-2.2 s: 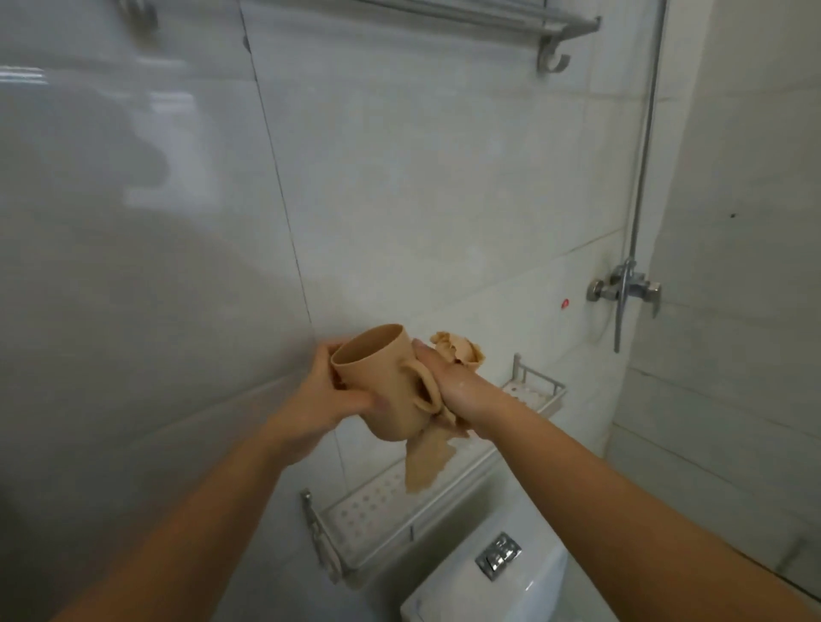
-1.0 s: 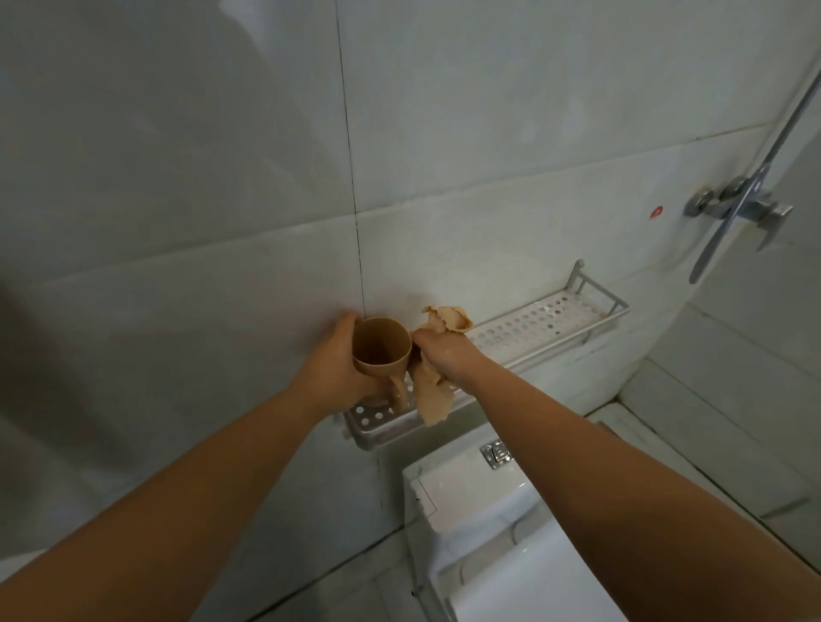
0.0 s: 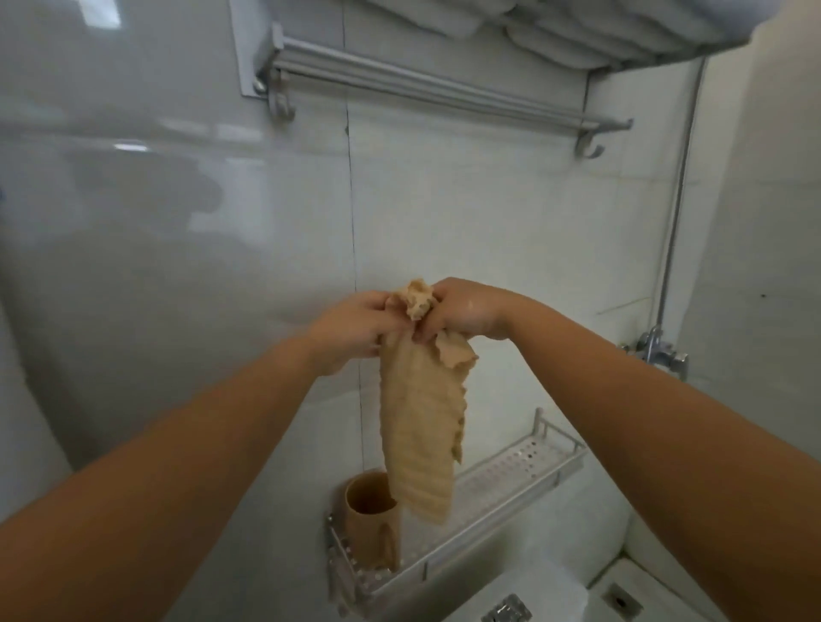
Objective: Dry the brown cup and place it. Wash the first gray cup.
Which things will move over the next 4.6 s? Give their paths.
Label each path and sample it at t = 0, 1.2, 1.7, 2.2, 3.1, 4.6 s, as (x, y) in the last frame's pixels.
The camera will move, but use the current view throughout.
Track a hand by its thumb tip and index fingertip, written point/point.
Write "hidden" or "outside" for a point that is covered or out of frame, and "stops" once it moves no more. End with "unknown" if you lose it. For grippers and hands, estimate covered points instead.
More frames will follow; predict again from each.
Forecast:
tan cloth: (422, 404) (389, 155) (381, 141) (330, 115) hidden hidden
left hand: (426, 323)/(426, 315) (333, 36)/(328, 38) (351, 28)/(325, 65) outside/(250, 16) outside outside
right hand: (414, 342)/(409, 330) (396, 29)/(386, 54) (391, 37)/(375, 52) (364, 35)/(359, 27) outside outside

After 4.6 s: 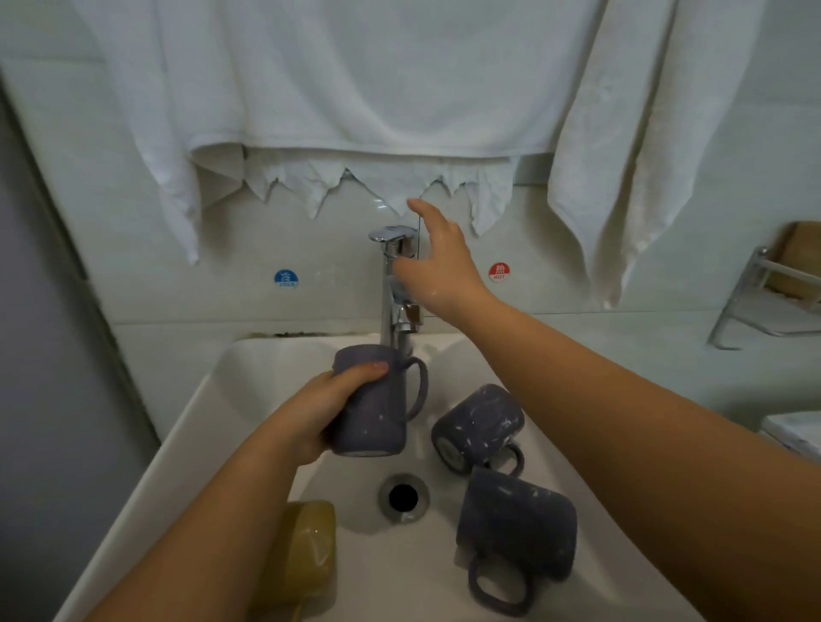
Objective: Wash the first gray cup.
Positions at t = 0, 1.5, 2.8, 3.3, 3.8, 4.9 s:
gray cup: (372, 400) (384, 400) (400, 385) (393, 381) (391, 381) (399, 378)
left hand: (391, 368)/(384, 382) (384, 355)/(387, 388) (383, 354)/(389, 369) (375, 348)/(382, 370) (377, 349)/(378, 370) (381, 353)/(379, 356)
right hand: (399, 259)/(409, 201) (405, 251)/(423, 211) (404, 366)/(428, 339) (394, 369)/(417, 338) (393, 363)/(415, 337) (402, 354)/(409, 352)

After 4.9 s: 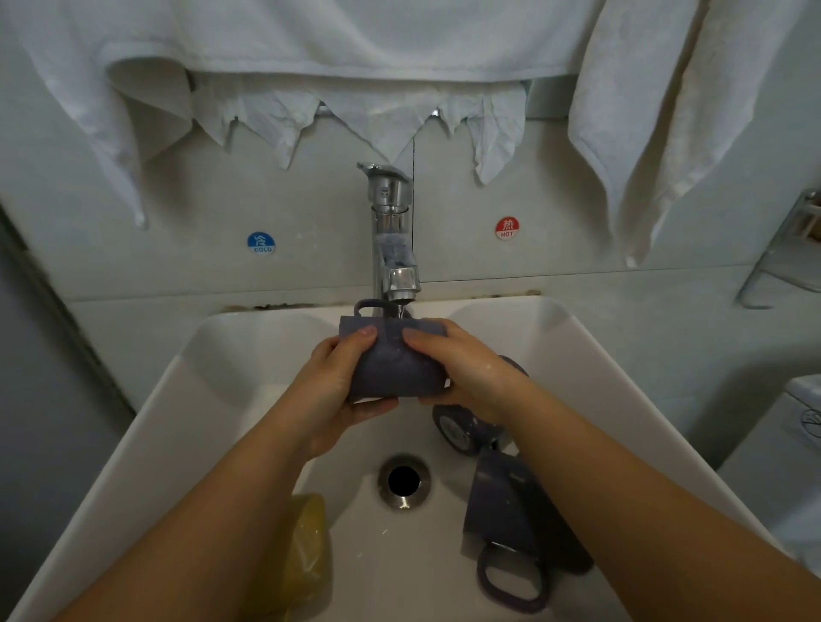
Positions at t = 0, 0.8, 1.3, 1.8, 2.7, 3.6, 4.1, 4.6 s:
gray cup: (393, 358) (391, 351) (392, 350) (390, 361) (381, 367) (403, 385) (396, 361) (404, 368)
left hand: (372, 326)/(372, 329) (370, 324)/(358, 322) (365, 320)/(367, 322) (364, 320)/(359, 330) (357, 335)/(350, 336) (394, 352)/(396, 378) (376, 341)/(391, 366) (384, 355)/(396, 363)
right hand: (398, 327)/(406, 323) (399, 314)/(408, 307) (393, 315)/(411, 307) (395, 317)/(401, 302) (393, 322)/(390, 315) (408, 310)/(407, 329) (403, 307)/(405, 311) (391, 310)/(409, 316)

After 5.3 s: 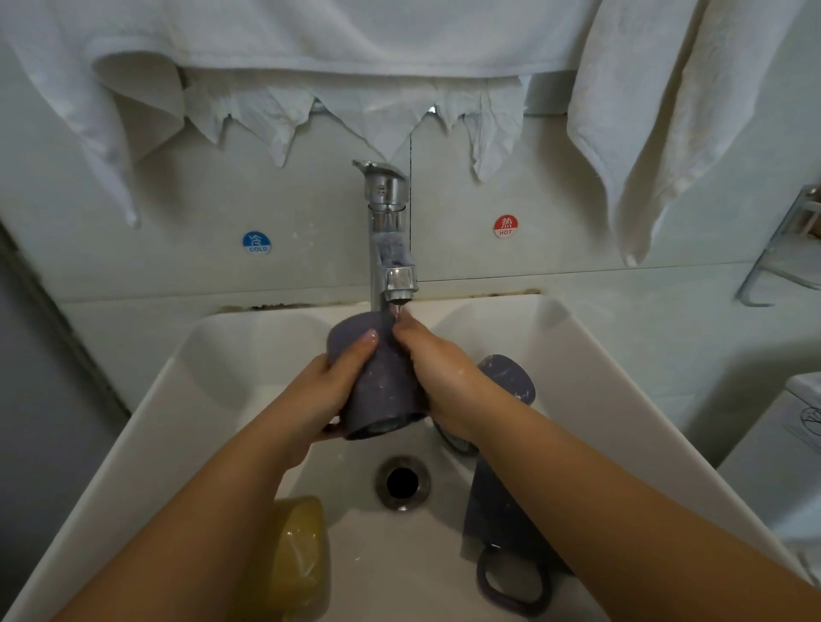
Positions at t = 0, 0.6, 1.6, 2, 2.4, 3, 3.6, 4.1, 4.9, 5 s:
gray cup: (378, 376) (375, 366) (366, 367) (369, 365) (361, 348) (372, 354) (370, 354) (376, 361) (377, 351) (378, 352)
left hand: (370, 327)/(374, 353) (350, 320)/(370, 340) (363, 318)/(354, 336) (349, 314)/(350, 332) (334, 314)/(361, 335) (394, 408)/(371, 319) (387, 395)/(369, 319) (398, 404)/(374, 322) (410, 400)/(390, 328) (405, 399)/(386, 324)
right hand: (390, 322)/(387, 301) (372, 339)/(380, 310) (361, 332)/(364, 306) (396, 321)/(374, 323) (367, 339)/(379, 343) (381, 363)/(397, 294) (372, 393)/(341, 382) (368, 399)/(381, 403) (372, 361)/(388, 379) (366, 362)/(377, 381)

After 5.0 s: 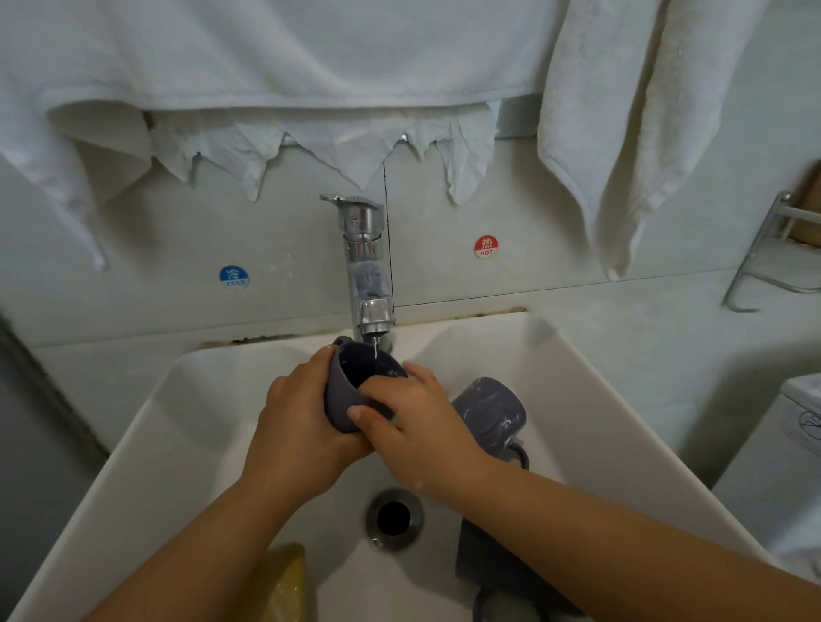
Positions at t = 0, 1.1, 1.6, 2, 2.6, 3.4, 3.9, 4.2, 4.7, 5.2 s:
gray cup: (358, 386) (357, 392) (359, 405) (348, 426) (367, 413) (366, 419) (374, 409) (354, 423) (363, 410) (357, 394)
left hand: (388, 434)/(367, 355) (390, 436)/(326, 348) (398, 455)/(353, 377) (387, 446)/(364, 394) (400, 468)/(371, 373) (394, 449)/(382, 383) (390, 454)/(379, 371) (388, 456)/(366, 384) (405, 445)/(375, 369) (378, 445)/(346, 360)
right hand: (345, 398)/(358, 417) (377, 362)/(383, 397) (364, 373)/(364, 385) (357, 361)/(355, 402) (373, 365)/(383, 395) (358, 367)/(371, 405) (372, 355)/(367, 386) (355, 373)/(361, 409) (360, 354)/(370, 399) (380, 406)/(390, 349)

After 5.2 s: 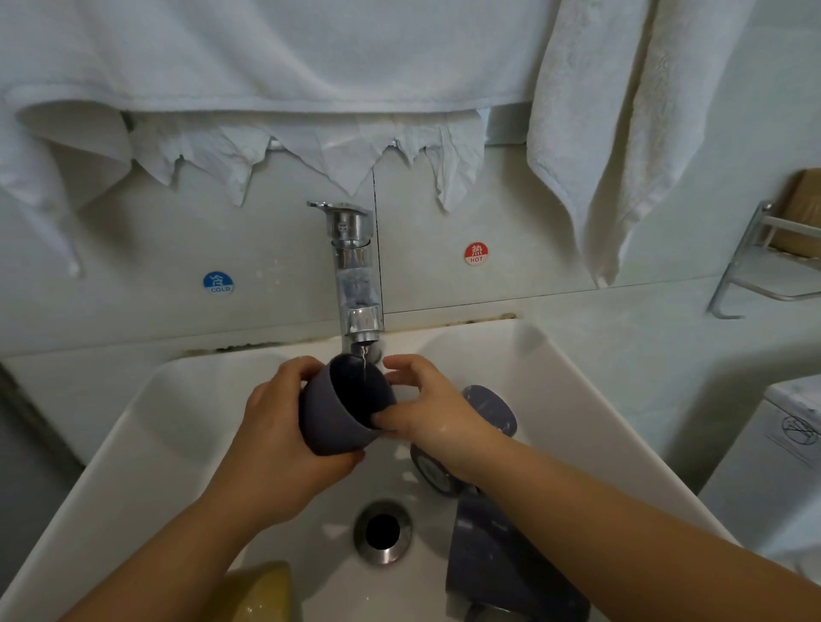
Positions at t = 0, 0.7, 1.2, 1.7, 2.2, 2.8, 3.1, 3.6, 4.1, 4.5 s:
gray cup: (345, 404) (348, 433) (350, 421) (333, 406) (346, 425) (344, 422) (335, 407) (341, 410) (340, 402) (353, 401)
left hand: (366, 456)/(334, 369) (365, 497)/(365, 389) (359, 480)/(360, 381) (368, 465)/(328, 369) (354, 485)/(362, 389) (359, 483)/(365, 387) (358, 462)/(359, 378) (366, 463)/(355, 370) (367, 458)/(352, 367) (381, 446)/(365, 369)
right hand: (368, 416)/(379, 357) (369, 385)/(369, 411) (369, 386)/(381, 411) (357, 397)/(361, 393) (373, 416)/(362, 399) (370, 403)/(371, 426) (356, 438)/(349, 422) (354, 445)/(358, 444) (358, 430)/(357, 432) (375, 416)/(374, 437)

